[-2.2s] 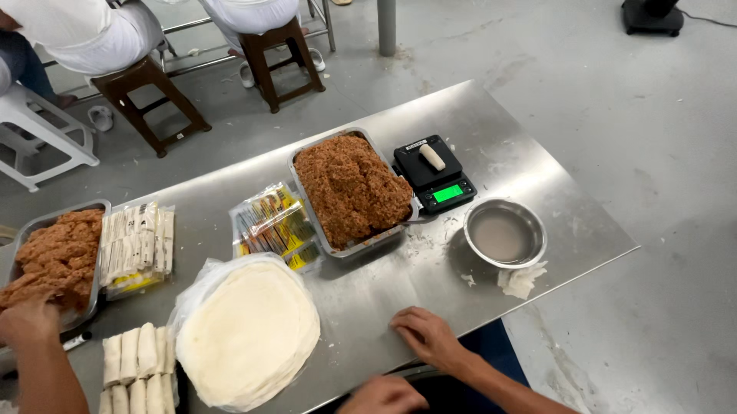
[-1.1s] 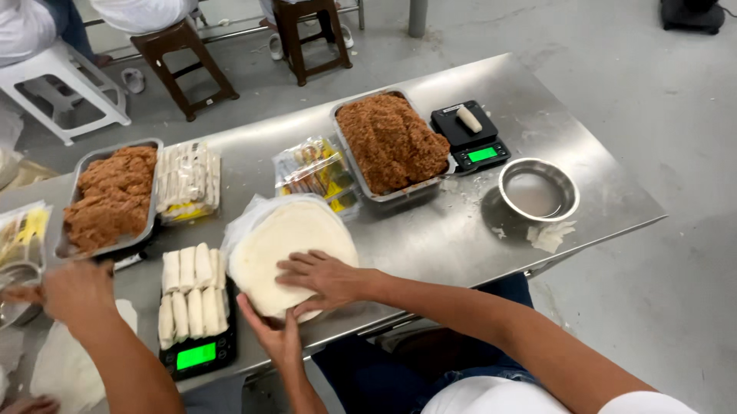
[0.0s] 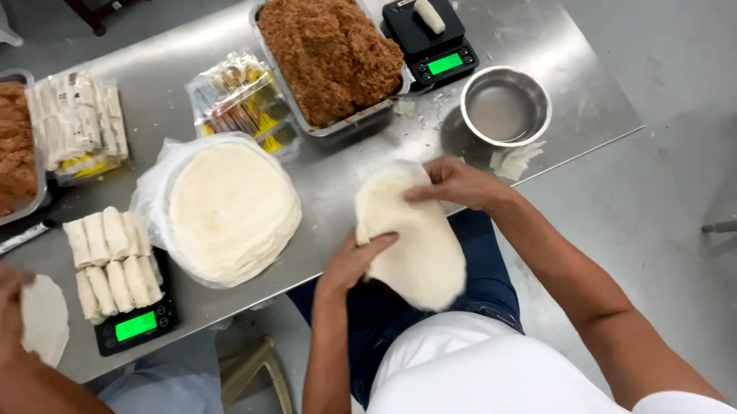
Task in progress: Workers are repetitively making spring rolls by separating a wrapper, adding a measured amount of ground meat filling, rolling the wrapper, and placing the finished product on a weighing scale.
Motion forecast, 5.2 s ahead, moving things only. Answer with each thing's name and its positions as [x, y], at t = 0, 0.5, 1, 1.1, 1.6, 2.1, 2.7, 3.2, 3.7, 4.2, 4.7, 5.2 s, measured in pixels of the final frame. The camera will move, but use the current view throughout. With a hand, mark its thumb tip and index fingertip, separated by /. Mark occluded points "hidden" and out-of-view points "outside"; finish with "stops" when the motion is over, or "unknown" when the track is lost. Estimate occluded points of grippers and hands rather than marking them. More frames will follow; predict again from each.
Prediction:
thin round wrapper (becomes a spring roll): [409, 236] [386, 177] [385, 186] [384, 186] [386, 192] [392, 193] [398, 209] [391, 207] [381, 206] [412, 191] [385, 186] [390, 202]
small bunch of round wrappers: [409, 236] [385, 176] [383, 187] [382, 188] [385, 194] [389, 195] [394, 212] [385, 210] [372, 214] [237, 229] stops
left hand: [398, 236]/[399, 217] [342, 209]/[353, 202] [371, 219]/[365, 206] [372, 220]/[365, 204] [368, 221]/[358, 205] [367, 224]/[364, 210] [363, 218]/[364, 197] [345, 211]/[348, 189] [336, 189]/[337, 182] [336, 202]/[247, 167] [335, 208]/[358, 193] [392, 231]/[380, 216]
right hand: [406, 207]/[397, 203] [408, 210]/[396, 202] [377, 219]/[376, 214] [376, 229]/[375, 217] [374, 228]/[373, 222] [368, 215]/[371, 194] [372, 213]/[373, 180] [384, 196]/[384, 187] [375, 175]/[374, 174] [398, 161]/[399, 171] [412, 197]/[399, 191] [434, 100]/[430, 100]

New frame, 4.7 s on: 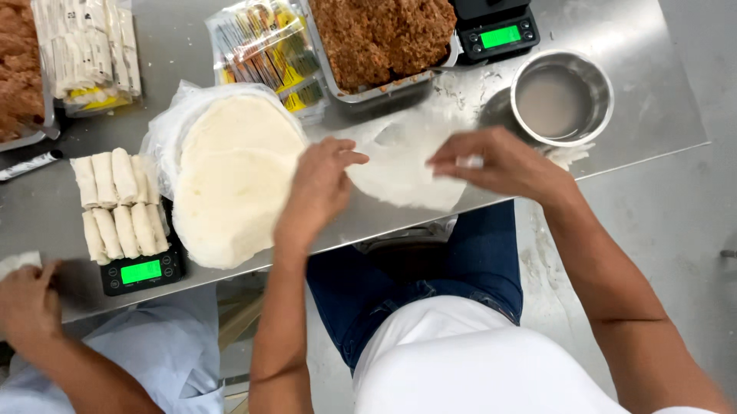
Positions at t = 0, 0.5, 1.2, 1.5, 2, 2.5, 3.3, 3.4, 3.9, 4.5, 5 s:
thin round wrapper (becomes a spring roll): [409, 163] [409, 179] stops
metal fork: [443, 69] [455, 67] [450, 31] [449, 47] [484, 11] [421, 65] outside [431, 11] outside [399, 21] [438, 8]
left hand: [351, 180]/[378, 166] [408, 211]/[398, 193] [344, 133]/[339, 121] [417, 182]/[410, 162] [415, 196]/[409, 184] [412, 194]/[409, 181] [412, 195]/[406, 181] [412, 193]/[405, 180] [412, 193]/[407, 181] stops
right hand: [438, 182]/[424, 173] [478, 69]/[472, 68] [478, 19]/[469, 29] [482, 46]/[455, 51] [504, 38]/[491, 16] [436, 82]/[423, 63] [467, 23]/[456, 6] [438, 30]/[426, 13] [449, 25]/[427, 11] [443, 30]/[410, 19] [465, 46]/[446, 29]

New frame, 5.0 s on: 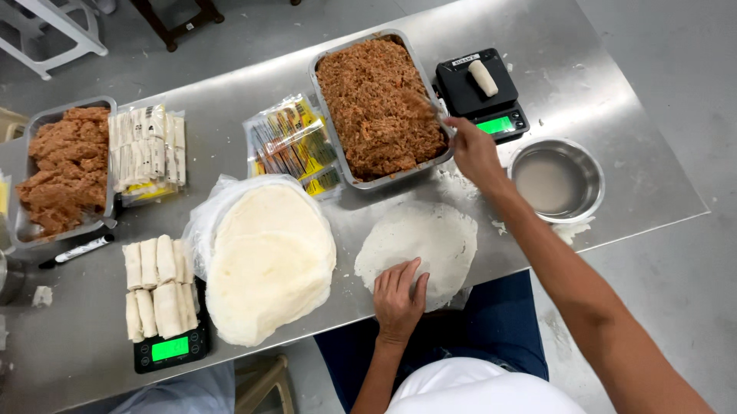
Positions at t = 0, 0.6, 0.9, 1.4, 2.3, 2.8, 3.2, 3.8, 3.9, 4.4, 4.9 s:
thin round wrapper (becomes a spring roll): [417, 254] [417, 254] [417, 254] [417, 254] [416, 248] [413, 254] [416, 248] [395, 252] [395, 259] [412, 254] [415, 258]
metal fork: [435, 112] [424, 155] [426, 163] [446, 259] [446, 164] stops
left hand: [425, 272]/[418, 260] [429, 275]/[419, 258] [428, 279]/[402, 247] [429, 295]/[387, 251] [407, 255]/[407, 253] [412, 300]/[406, 275] [419, 274]/[421, 270] [364, 288]/[366, 281] [369, 286]/[369, 280] [418, 278]/[419, 262] [433, 287]/[424, 262]
right hand: [461, 139]/[444, 125] [452, 148]/[442, 152] [460, 161]/[439, 159] [492, 265]/[469, 262] [421, 250]/[407, 247] [424, 279]/[417, 266] [443, 266]/[451, 261] [435, 275]/[415, 268] [435, 279]/[416, 277] [442, 283]/[423, 273] [495, 201]/[472, 202]

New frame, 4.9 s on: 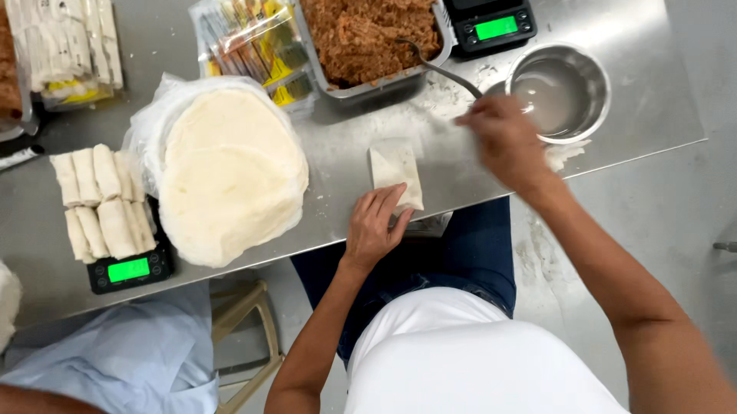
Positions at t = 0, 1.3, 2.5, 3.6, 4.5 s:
thin round wrapper (becomes a spring roll): [396, 181] [396, 168] [384, 130] outside outside
small bunch of round wrappers: [233, 181] [233, 181] [233, 181] [240, 180] [402, 154]
thin round wrapper: hidden hidden hidden [239, 180] [401, 154]
left hand: [413, 211]/[406, 185] [394, 180]/[395, 179] [385, 141]/[385, 104] [231, 167]/[217, 161] [382, 200]/[377, 185]
right hand: [490, 118]/[464, 118] [402, 185]/[399, 167] [400, 150]/[383, 111] outside/[463, 0] [386, 210]/[387, 190]

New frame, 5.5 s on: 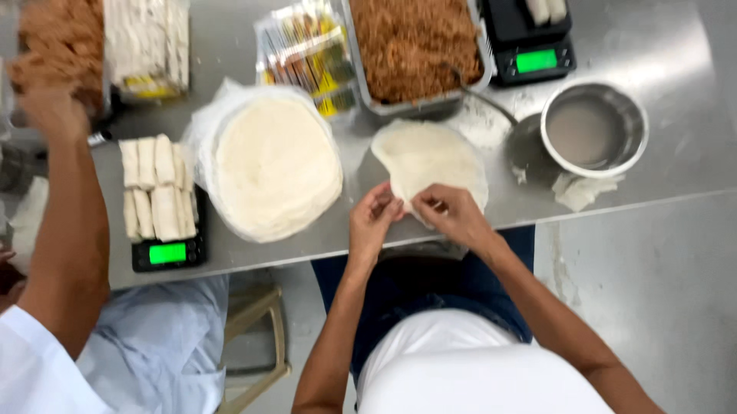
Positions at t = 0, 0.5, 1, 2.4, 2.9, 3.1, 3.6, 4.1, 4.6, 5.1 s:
small bunch of round wrappers: [431, 170] [420, 172] [409, 171] [396, 171] [374, 193] [416, 183] [429, 176] [439, 176] [436, 173] [437, 168]
thin round wrapper: [431, 170] [421, 171] [411, 170] [397, 170] [376, 192] [418, 182] [430, 175] [440, 176] [436, 173] [437, 168]
left hand: [401, 200]/[395, 180] [400, 209]/[386, 189] [386, 204]/[379, 192] [390, 219]/[379, 201] [340, 197]/[387, 182] [325, 192]/[373, 172] [392, 211]/[396, 196] [378, 193]/[382, 184] [389, 200]/[380, 180] [422, 218]/[399, 187]
right hand: [415, 204]/[415, 204] [398, 215]/[397, 218] [399, 218]/[398, 212] [400, 224]/[397, 224] [408, 221]/[385, 225] [465, 198]/[446, 205] [390, 224]/[397, 192] [489, 151]/[498, 127] [434, 203]/[431, 196] [428, 215]/[427, 209]

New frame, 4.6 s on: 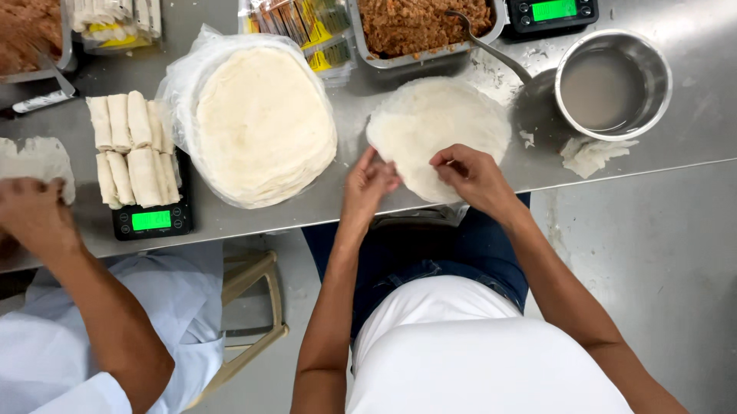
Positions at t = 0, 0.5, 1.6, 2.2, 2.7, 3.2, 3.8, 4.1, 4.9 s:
small bunch of round wrappers: [439, 137] [440, 131] [427, 144] [437, 164] [350, 154] [257, 139] stops
thin round wrapper: [439, 137] [440, 131] [432, 144] [444, 161] [444, 144] [427, 157] [424, 144] stops
metal fork: [486, 48] [486, 48] [486, 48] [486, 48] [486, 48] [486, 48] [484, 47] outside [455, 159]
left hand: [387, 166]/[378, 144] [422, 186]/[398, 152] [416, 162]/[412, 144] [405, 147]/[420, 123] [306, 136]/[311, 126] [476, 226]/[421, 145] [392, 161]/[387, 144] [417, 189]/[403, 168] [429, 197]/[390, 145]
right hand: [436, 170]/[433, 162] [429, 183]/[428, 176] [440, 155]/[438, 133] [424, 142]/[440, 120] [479, 119]/[478, 114] [467, 138]/[453, 122] [482, 55]/[491, 39] [544, 24]/[521, 12] [488, 163]/[467, 155]

